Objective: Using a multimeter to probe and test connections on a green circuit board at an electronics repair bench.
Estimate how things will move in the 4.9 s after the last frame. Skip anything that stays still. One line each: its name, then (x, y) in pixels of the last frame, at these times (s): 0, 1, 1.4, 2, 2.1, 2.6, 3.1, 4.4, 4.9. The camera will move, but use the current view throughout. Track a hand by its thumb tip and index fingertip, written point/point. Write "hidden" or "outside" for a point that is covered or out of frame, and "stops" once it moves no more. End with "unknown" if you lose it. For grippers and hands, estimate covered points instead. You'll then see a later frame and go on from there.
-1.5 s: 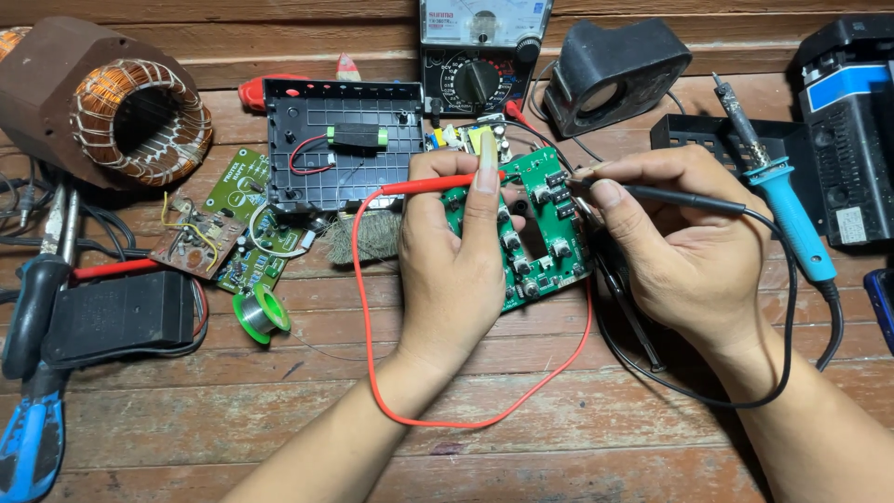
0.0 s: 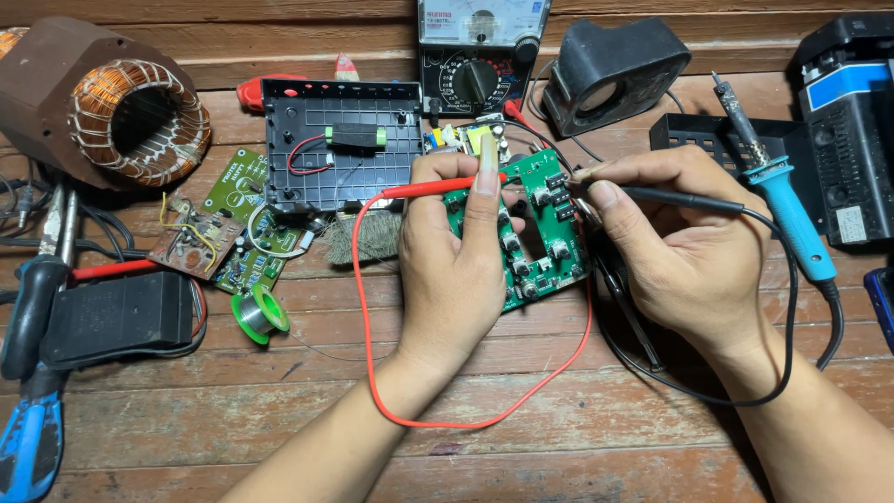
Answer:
left hand: (485, 171)/(484, 177) (485, 171)/(483, 178) (483, 173)/(482, 176) (486, 175)/(485, 179) (486, 176)/(484, 180) (484, 177)/(483, 180) (491, 174)/(490, 177) (502, 179)/(502, 175) (501, 177)/(503, 176)
right hand: (597, 185)/(600, 174) (608, 180)/(607, 176) (614, 177)/(611, 172) (614, 177)/(613, 173) (613, 177)/(612, 173) (613, 177)/(610, 175) (610, 181)/(604, 178) (601, 188)/(593, 184) (600, 189)/(592, 185)

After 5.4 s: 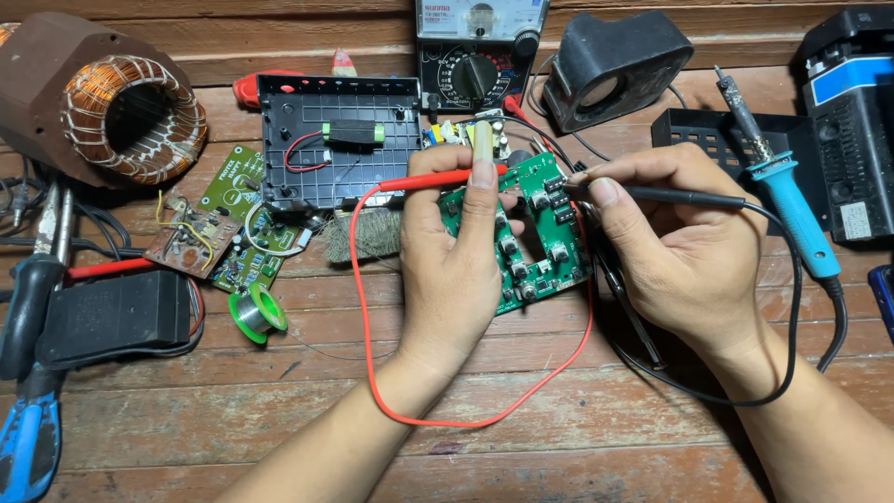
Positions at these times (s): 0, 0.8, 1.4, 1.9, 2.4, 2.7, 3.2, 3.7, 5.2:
red multimeter probe: (440, 177) (439, 180) (438, 183) (440, 184) (438, 182) (439, 183) (440, 185) (438, 185) (421, 183)
left hand: (482, 167)/(481, 170) (480, 168)/(479, 172) (481, 172)/(482, 178) (481, 171)/(479, 180) (479, 171)/(479, 175) (481, 173)/(480, 175) (482, 174)/(481, 177) (480, 174)/(480, 176) (463, 169)/(461, 169)

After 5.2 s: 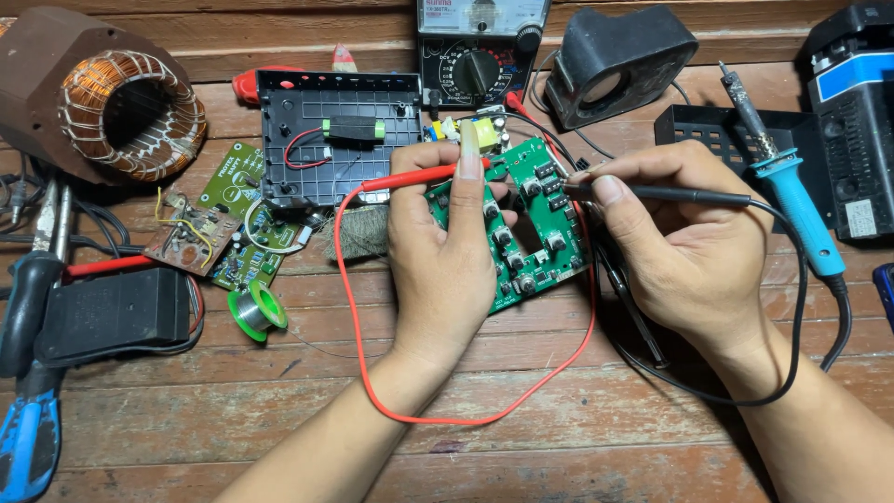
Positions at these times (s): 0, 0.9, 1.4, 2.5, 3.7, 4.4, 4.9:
red multimeter probe: (423, 175) (423, 174) (423, 174) (422, 174) (420, 175) (399, 178) (401, 178)
black multimeter probe: (666, 194) (657, 193) (657, 195) (650, 197) (642, 201) (660, 198) (655, 198)
left hand: (466, 160)/(464, 161) (466, 160)/(464, 161) (465, 161)/(462, 161) (464, 161)/(462, 162) (463, 162)/(461, 161) (444, 157)/(441, 154) (446, 158)/(445, 158)
right hand: (604, 179)/(599, 179) (597, 180)/(588, 176) (596, 179)/(591, 179) (590, 184)/(582, 180) (583, 188)/(579, 181) (596, 183)/(594, 180) (590, 182)/(584, 183)

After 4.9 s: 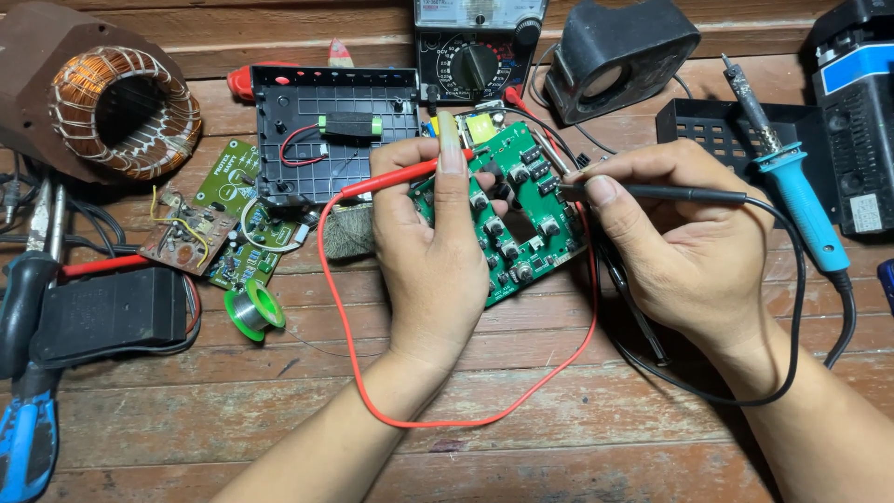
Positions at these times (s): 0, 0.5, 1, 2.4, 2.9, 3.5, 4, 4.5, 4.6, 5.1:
green circuit board with buttons: (501, 217) (500, 215) (500, 216) (499, 213) (492, 201) (482, 187) (472, 180) stops
red multimeter probe: (402, 175) (401, 173) (401, 174) (399, 173) (383, 174) (358, 177) (349, 178) (343, 179) (345, 179) (351, 177)
black multimeter probe: (661, 193) (659, 191) (656, 193) (657, 193) (671, 183) (652, 192) (664, 194) (658, 210) stops
left hand: (448, 153)/(447, 153) (446, 152)/(445, 152) (446, 153)/(445, 152) (444, 152)/(443, 152) (419, 149)/(424, 149) (391, 147)/(393, 143) (379, 145)/(386, 142) (370, 149)/(378, 142) (371, 149)/(380, 141) (383, 149)/(386, 142)
right hand: (595, 178)/(588, 179) (594, 177)/(591, 176) (591, 179)/(585, 180) (590, 177)/(585, 176) (619, 159)/(608, 151) (601, 175)/(589, 158) (612, 172)/(607, 150) (596, 195)/(586, 183) (593, 199)/(586, 187) (600, 189)/(589, 169)

